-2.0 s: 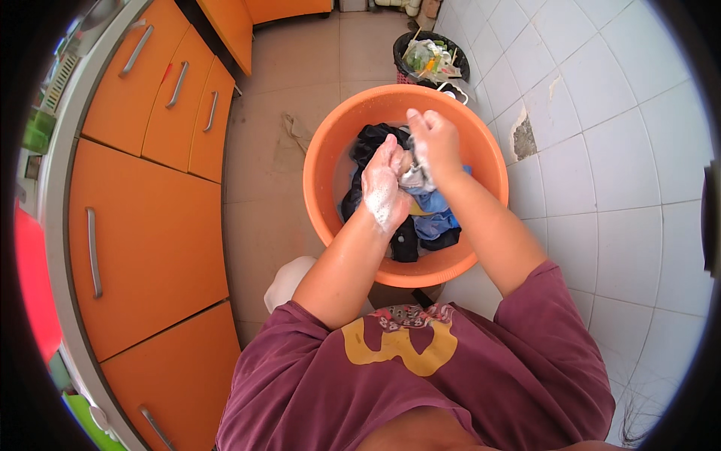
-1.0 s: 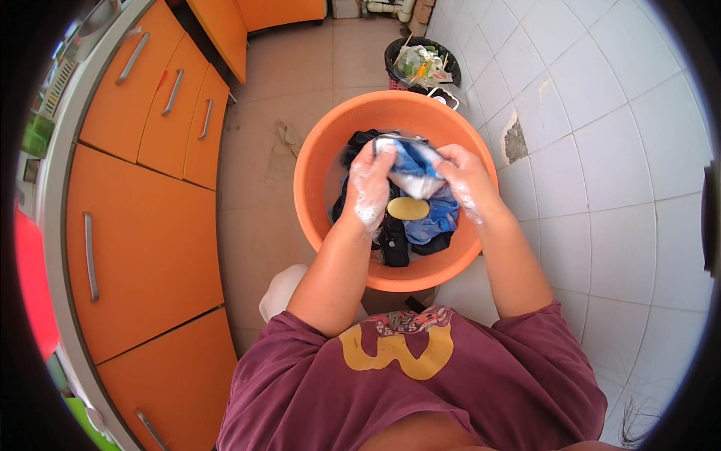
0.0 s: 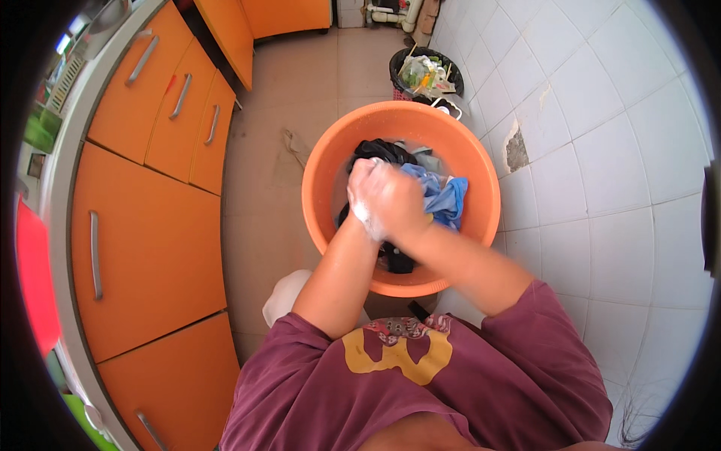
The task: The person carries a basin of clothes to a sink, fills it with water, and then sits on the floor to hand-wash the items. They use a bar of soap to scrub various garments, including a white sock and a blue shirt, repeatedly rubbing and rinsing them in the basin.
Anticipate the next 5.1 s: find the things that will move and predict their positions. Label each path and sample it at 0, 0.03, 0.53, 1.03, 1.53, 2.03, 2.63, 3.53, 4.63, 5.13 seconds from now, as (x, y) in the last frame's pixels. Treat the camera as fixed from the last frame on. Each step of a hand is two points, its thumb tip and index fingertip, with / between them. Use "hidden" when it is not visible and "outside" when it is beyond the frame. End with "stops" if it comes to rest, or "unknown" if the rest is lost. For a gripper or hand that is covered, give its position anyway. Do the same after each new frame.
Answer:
blue shirt with white trim: (438, 196) (434, 196) (418, 186) (432, 177) (425, 197) (405, 181) (442, 183) (400, 173) (385, 175) (384, 161)
left hand: (372, 166)/(379, 178) (372, 165)/(380, 175) (345, 148)/(361, 132) (342, 144)/(355, 134) (422, 170)/(413, 144) (364, 146)/(380, 140) (428, 183)/(382, 126) (359, 145)/(379, 135) (332, 137)/(359, 133) (324, 144)/(353, 131)
right hand: (367, 168)/(376, 169) (367, 168)/(377, 169) (443, 166)/(444, 157) (455, 156)/(451, 158) (427, 134)/(415, 134) (433, 192)/(440, 177) (467, 123)/(454, 116) (428, 211)/(424, 199) (422, 181)/(415, 183) (402, 197)/(402, 190)

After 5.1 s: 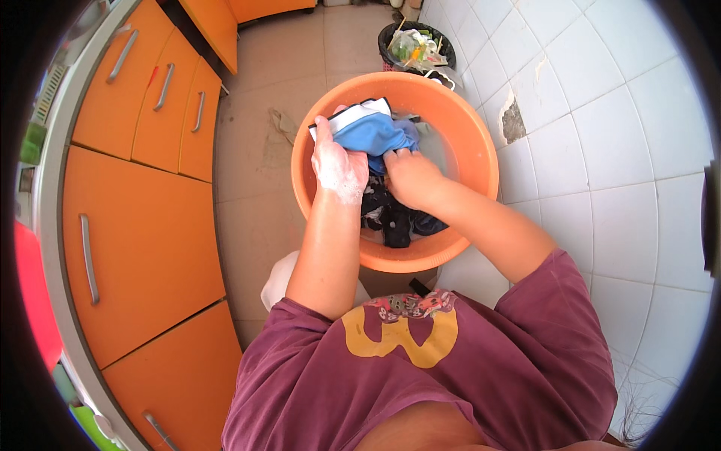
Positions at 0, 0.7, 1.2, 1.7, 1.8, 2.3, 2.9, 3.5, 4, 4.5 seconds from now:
yellow bar of soap: hidden (414, 173) (395, 167) (366, 157) (369, 158) (370, 143) (373, 149) (395, 161) (428, 128) (391, 193)
left hand: (311, 121)/(341, 106) (318, 121)/(354, 100) (345, 123)/(370, 102) (347, 124)/(373, 124) (351, 125)/(375, 126) (352, 127)/(390, 126) (347, 124)/(377, 136) (353, 132)/(366, 137) (402, 126)/(404, 118) (331, 116)/(353, 103)
right hand: (395, 171)/(394, 164) (419, 181)/(405, 167) (368, 170)/(366, 126) (366, 168)/(368, 130) (374, 153)/(371, 129) (383, 135)/(402, 101) (361, 157)/(371, 129) (379, 157)/(379, 150) (437, 109)/(429, 107) (386, 203)/(395, 184)

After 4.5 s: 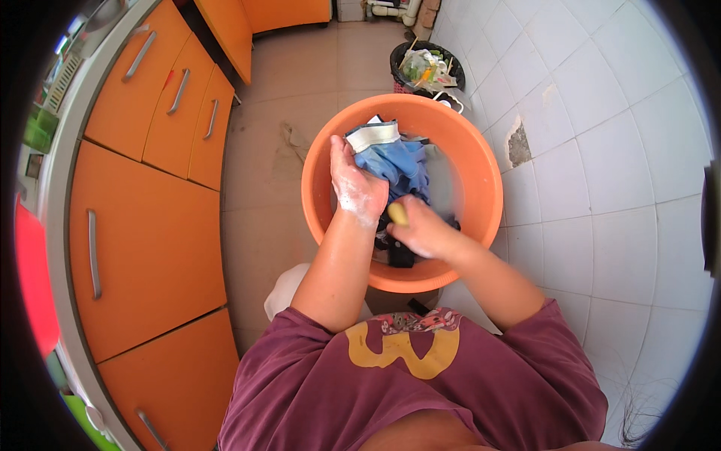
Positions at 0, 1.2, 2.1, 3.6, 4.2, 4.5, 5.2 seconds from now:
blue shirt with white trim: (394, 160) (371, 150) (364, 148) (373, 154) (401, 149) (411, 158) (406, 155)
yellow bar of soap: (398, 214) (395, 240) stops
left hand: (342, 136)/(365, 123) (387, 144)/(397, 124) (378, 144)/(392, 126) (374, 146)/(392, 128) (390, 143)/(410, 126) (372, 137)/(390, 119) (420, 153)/(414, 145)
right hand: (391, 223)/(401, 204) (388, 128)/(395, 141) (379, 135)/(386, 147) (374, 151)/(381, 162) (458, 93)/(446, 105) (466, 116)/(448, 130) (450, 142)/(442, 141)

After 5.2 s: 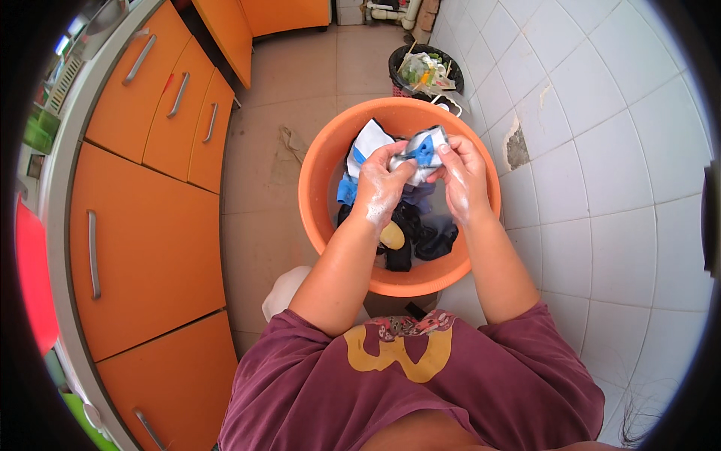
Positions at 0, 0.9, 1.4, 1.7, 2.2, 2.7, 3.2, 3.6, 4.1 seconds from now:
blue shirt with white trim: (402, 158) (386, 157) (382, 163) (389, 169) (396, 168) (466, 127) (407, 176) (401, 165) (411, 163)
left hand: (416, 156)/(411, 148) (369, 150)/(373, 168) (386, 148)/(403, 148) (330, 138)/(361, 126) (334, 133)/(358, 133) (405, 154)/(413, 138) (359, 132)/(380, 129) (342, 128)/(379, 120) (427, 178)/(419, 145)
right hand: (446, 144)/(438, 143) (353, 188)/(365, 190) (403, 117)/(406, 139) (418, 132)/(411, 141) (431, 147)/(429, 149) (531, 67)/(496, 64) (437, 146)/(439, 143) (445, 195)/(448, 189) (431, 140)/(422, 148)

